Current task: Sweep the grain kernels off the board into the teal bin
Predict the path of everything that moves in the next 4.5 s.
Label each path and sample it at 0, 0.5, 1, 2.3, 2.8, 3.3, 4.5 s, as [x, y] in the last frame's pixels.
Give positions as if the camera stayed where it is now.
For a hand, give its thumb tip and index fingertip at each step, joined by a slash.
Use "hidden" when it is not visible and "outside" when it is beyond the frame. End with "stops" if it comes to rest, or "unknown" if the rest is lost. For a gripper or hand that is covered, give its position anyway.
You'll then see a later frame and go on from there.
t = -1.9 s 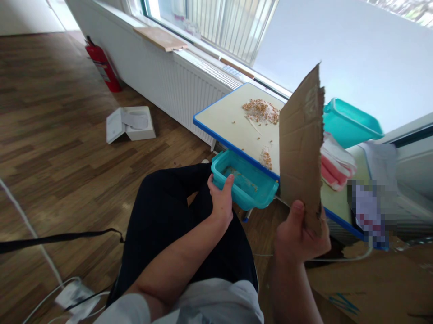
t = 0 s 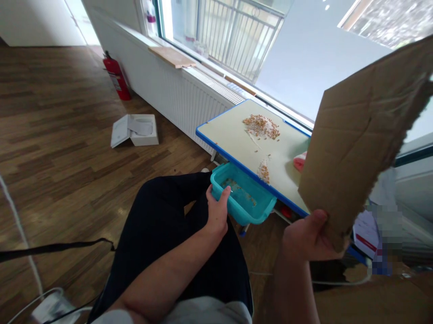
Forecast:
brown cardboard piece: [362, 144] [267, 122] [221, 111] [243, 136] [252, 148] [265, 159] [281, 187]
teal plastic bin: hidden [235, 189] [229, 186] [227, 183] [233, 188] [252, 201] [266, 215]

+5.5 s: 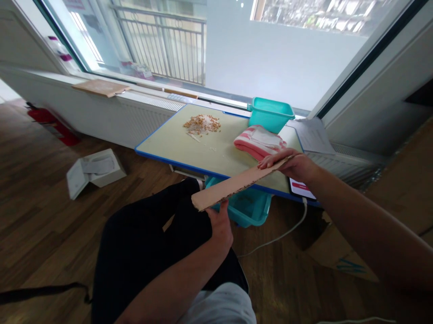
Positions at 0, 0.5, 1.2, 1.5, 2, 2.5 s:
brown cardboard piece: [240, 183] [280, 144] [279, 174] [272, 174] [265, 183] [261, 182]
teal plastic bin: [244, 205] [237, 202] [238, 201] [237, 200] [233, 200] [230, 200]
left hand: [225, 196]/[209, 194] [223, 197]/[209, 195] [224, 197]/[212, 195] [221, 195]/[209, 193] [218, 194]/[205, 194] [214, 194]/[202, 194]
right hand: [271, 166]/[269, 165] [320, 162]/[333, 148] [304, 204]/[300, 190] [297, 199]/[292, 186] [290, 209]/[284, 194] [285, 209]/[281, 194]

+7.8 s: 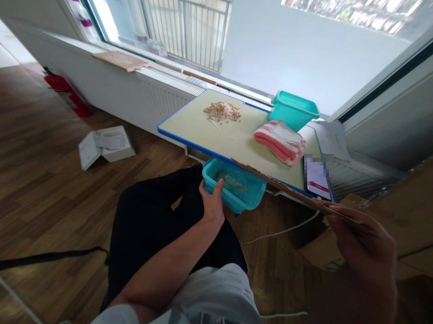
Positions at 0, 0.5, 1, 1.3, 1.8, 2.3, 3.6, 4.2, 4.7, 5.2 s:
brown cardboard piece: hidden [299, 188] [282, 137] [264, 88] [247, 87] [233, 91] [248, 100] [249, 104] [248, 108] [248, 113]
teal plastic bin: [234, 185] [233, 185] [223, 180] [215, 176] [215, 177] [212, 175] [216, 178] stops
left hand: [220, 179]/[206, 178] [218, 178]/[205, 178] [206, 175]/[196, 177] [200, 173]/[191, 175] [198, 173]/[191, 174] [195, 170]/[190, 173] [199, 173]/[193, 173] [198, 173]/[191, 173] [199, 175]/[192, 175] [199, 175]/[192, 177]

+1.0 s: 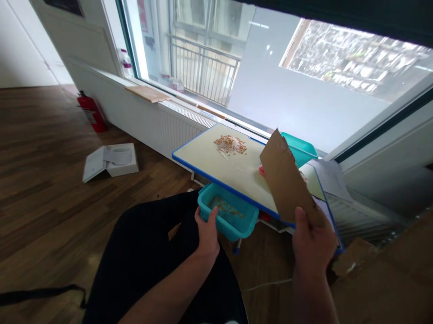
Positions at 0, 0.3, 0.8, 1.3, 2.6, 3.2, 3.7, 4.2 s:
brown cardboard piece: [288, 178] [271, 133] [253, 127] [241, 129] [255, 138] [256, 142] [255, 146] [256, 151]
teal plastic bin: [228, 212] [220, 206] [219, 207] [216, 204] [221, 209] stops
left hand: [212, 205]/[201, 205] [206, 203]/[196, 202] [203, 201]/[196, 201] [201, 198]/[195, 200] [205, 202]/[198, 201] stops
right hand: [299, 208]/[305, 201] [280, 146]/[286, 141] [259, 133]/[262, 131] [253, 135]/[254, 131] [267, 143]/[270, 138] [266, 148]/[269, 142] [266, 153]/[266, 145] [267, 159]/[267, 151]

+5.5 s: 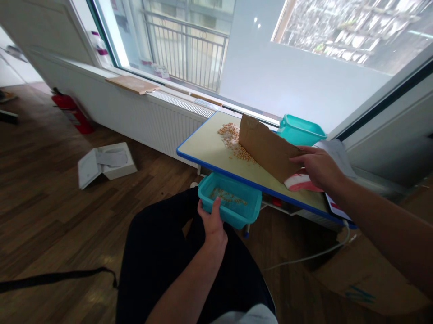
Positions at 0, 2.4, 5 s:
brown cardboard piece: hidden [262, 166] [284, 157]
teal plastic bin: [229, 200] [221, 196] [218, 194]
left hand: [216, 197]/[202, 199] [210, 193]/[192, 199] [207, 191]/[190, 197]

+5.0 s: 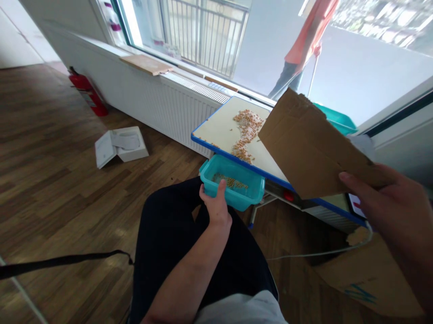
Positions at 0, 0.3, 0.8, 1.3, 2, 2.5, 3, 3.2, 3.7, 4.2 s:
brown cardboard piece: [311, 148] [311, 149] [277, 137] [328, 154] [294, 144] [288, 147] [282, 150] [279, 149] [269, 150] [262, 148]
large pile of grain kernels: [246, 133] [246, 133] [246, 133] [246, 133] [246, 133] [247, 133] [247, 132] [245, 132] [238, 137] [234, 142]
left hand: [222, 179]/[203, 183] [226, 180]/[209, 183] [224, 182]/[209, 184] [223, 181]/[209, 183] [222, 182]/[207, 183] [222, 178]/[207, 180] [224, 178]/[208, 180] [224, 178]/[207, 179] [221, 175]/[202, 177] [216, 173]/[198, 176]
right hand: [339, 173]/[343, 171] [338, 173]/[346, 161] [309, 156]/[308, 148] [349, 178]/[364, 163] [299, 161]/[301, 165] unknown

